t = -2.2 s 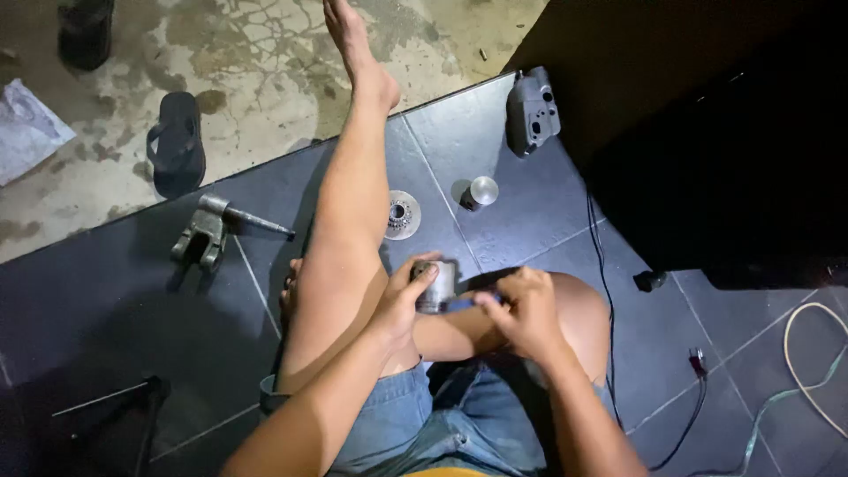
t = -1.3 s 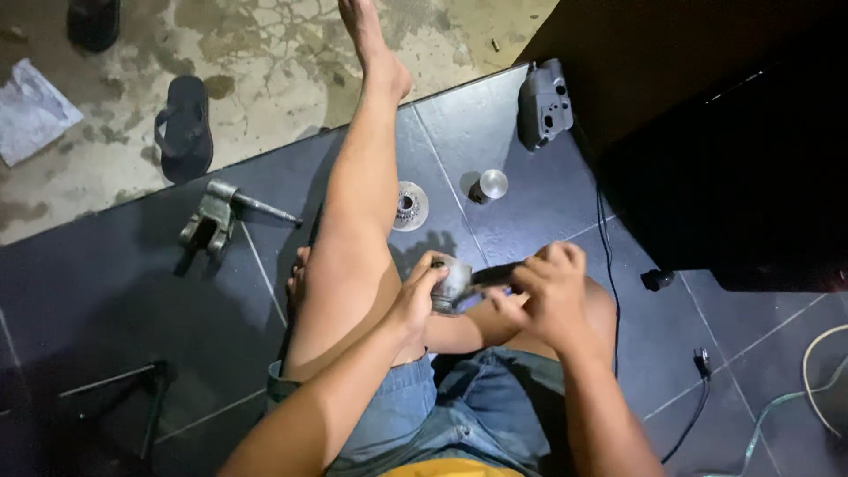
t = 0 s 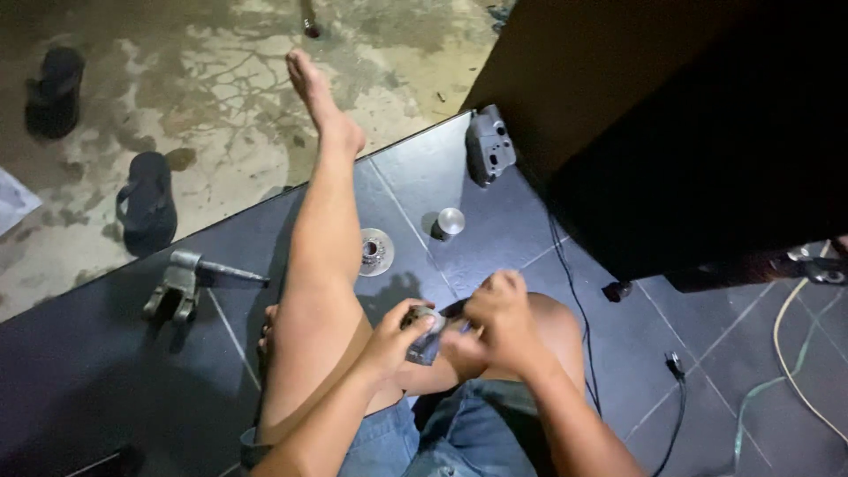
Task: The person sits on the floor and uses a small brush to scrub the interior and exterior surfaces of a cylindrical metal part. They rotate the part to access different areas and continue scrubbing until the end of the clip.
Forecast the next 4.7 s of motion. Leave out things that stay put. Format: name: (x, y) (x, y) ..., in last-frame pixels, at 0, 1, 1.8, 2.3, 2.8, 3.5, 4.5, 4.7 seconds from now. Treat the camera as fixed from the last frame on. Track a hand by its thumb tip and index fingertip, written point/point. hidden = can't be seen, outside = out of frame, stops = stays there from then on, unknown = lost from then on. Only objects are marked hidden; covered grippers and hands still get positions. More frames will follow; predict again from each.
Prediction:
silver metal piston: (425, 335) (413, 337) stops
small blue-handled brush: (457, 329) (426, 364) (429, 353) (431, 352) (439, 341) (443, 316) (448, 328) (422, 354)
left hand: (429, 320)/(432, 309) (417, 315)/(421, 298) (414, 315)/(419, 301) (416, 314)/(427, 308) (411, 315)/(422, 305) (399, 301)/(418, 304) (412, 306)/(420, 299) (403, 305)/(418, 300)
right hand: (447, 339)/(474, 326) (425, 367)/(451, 347) (430, 356)/(458, 340) (431, 357)/(449, 340) (428, 351)/(457, 337) (443, 326)/(471, 320) (435, 338)/(457, 324) (420, 358)/(450, 342)

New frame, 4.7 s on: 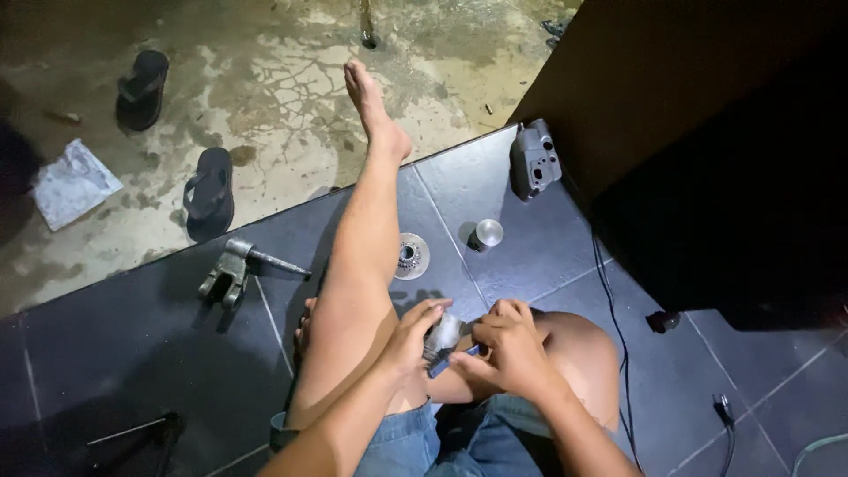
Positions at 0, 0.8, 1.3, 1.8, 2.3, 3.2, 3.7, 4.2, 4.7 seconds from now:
small blue-handled brush: (456, 358) (457, 359) (451, 361) (458, 355) (471, 335) (450, 365) (447, 367) (459, 344) (470, 338)
right hand: (453, 362)/(484, 349) (456, 363)/(490, 353) (452, 363)/(482, 352) (458, 358)/(484, 346) (457, 345)/(486, 336) (449, 369)/(468, 355) (444, 370)/(474, 356) (451, 352)/(477, 334) (460, 343)/(487, 333)

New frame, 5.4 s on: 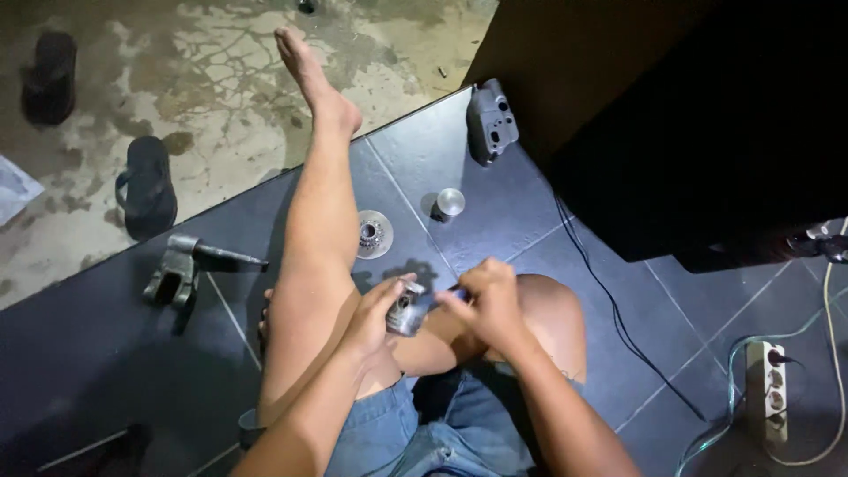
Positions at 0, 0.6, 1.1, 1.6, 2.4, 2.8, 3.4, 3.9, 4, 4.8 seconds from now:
small blue-handled brush: (448, 295) (448, 300) (444, 295) (450, 296) (440, 300) (422, 329) (438, 318) (424, 335) (449, 299) (427, 328)
right hand: (437, 300)/(464, 298) (438, 304)/(466, 300) (436, 299)/(463, 297) (445, 300)/(472, 300) (433, 302)/(462, 304) (423, 331)/(453, 321) (424, 331)/(455, 319) (421, 340)/(450, 329) (435, 299)/(466, 303) (418, 333)/(446, 321)

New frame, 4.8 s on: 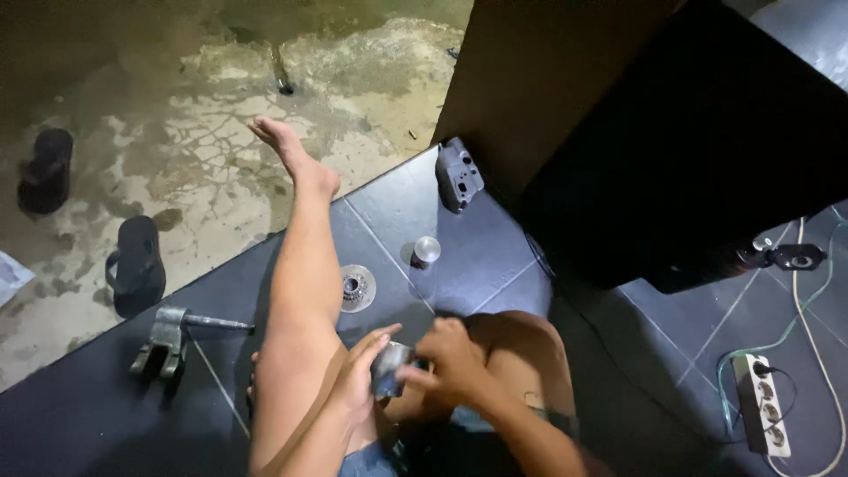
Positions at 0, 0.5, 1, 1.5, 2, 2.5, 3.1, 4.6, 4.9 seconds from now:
small blue-handled brush: (409, 371) (399, 385) (419, 354) (420, 349) (403, 385) (406, 379) (404, 384) (417, 343) (419, 350)
right hand: (401, 377)/(427, 363) (397, 391)/(422, 375) (409, 362)/(434, 353) (409, 359)/(434, 349) (400, 393)/(426, 380) (404, 388)/(429, 371) (402, 392)/(423, 375) (406, 348)/(434, 342) (406, 359)/(429, 345)

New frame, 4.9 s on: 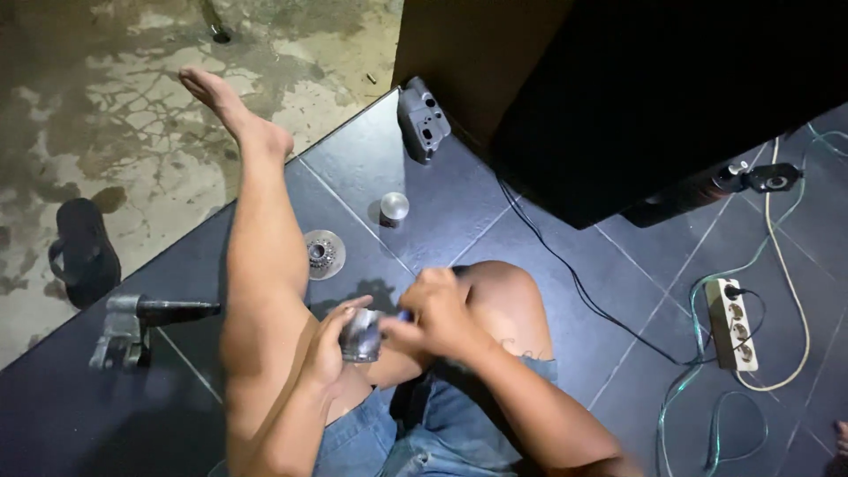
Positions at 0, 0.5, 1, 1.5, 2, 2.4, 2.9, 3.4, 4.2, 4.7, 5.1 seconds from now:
small blue-handled brush: (395, 319) (399, 309) (398, 309) (401, 322) (381, 354) (396, 316) (401, 315) (403, 318) (400, 325) (398, 333) (403, 320)
right hand: (382, 330)/(405, 313) (392, 314)/(420, 304) (392, 313)/(422, 306) (387, 337)/(412, 318) (380, 362)/(403, 341) (383, 325)/(409, 312) (392, 320)/(422, 313) (390, 328)/(412, 312) (386, 339)/(414, 321) (388, 347)/(414, 330) (391, 329)/(418, 314)

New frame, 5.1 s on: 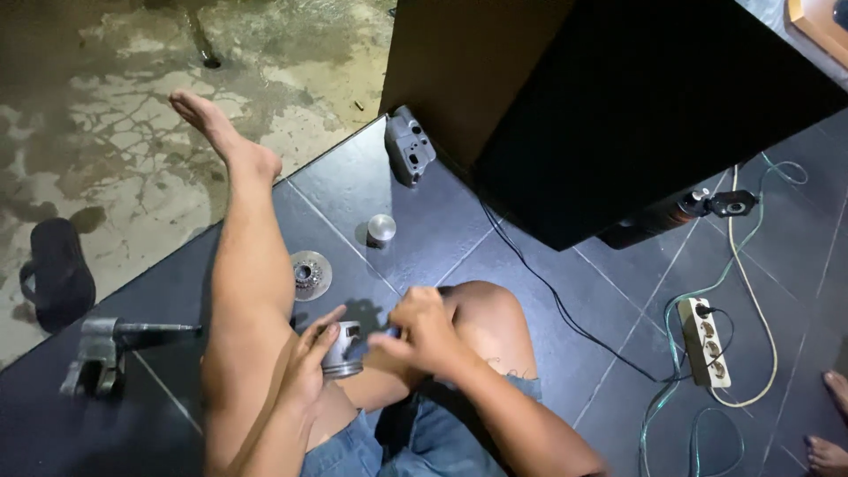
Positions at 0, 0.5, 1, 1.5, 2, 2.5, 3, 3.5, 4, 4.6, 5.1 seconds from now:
silver metal piston: (342, 350) (348, 352) (347, 357) (348, 355) (353, 360) (352, 364) (347, 360) stops
small blue-handled brush: (384, 335) (381, 331) (388, 330) (390, 339) (381, 346) (368, 384) (365, 374) (384, 335) stops
left hand: (333, 328)/(344, 311) (334, 330)/(350, 317) (335, 331)/(352, 319) (345, 336)/(355, 319) (342, 333)/(363, 323) (349, 337)/(366, 328) (343, 334)/(357, 321) (334, 328)/(359, 322) (336, 331)/(356, 318) (331, 330)/(353, 319) (328, 329)/(349, 317)
right hand: (372, 344)/(398, 329) (366, 344)/(394, 330) (375, 340)/(402, 326) (376, 357)/(404, 338) (368, 364)/(385, 340) (369, 394)/(390, 366) (364, 381)/(380, 357) (372, 348)/(397, 332) (365, 339)/(391, 328) (364, 336)/(395, 330) (362, 347)/(391, 332)

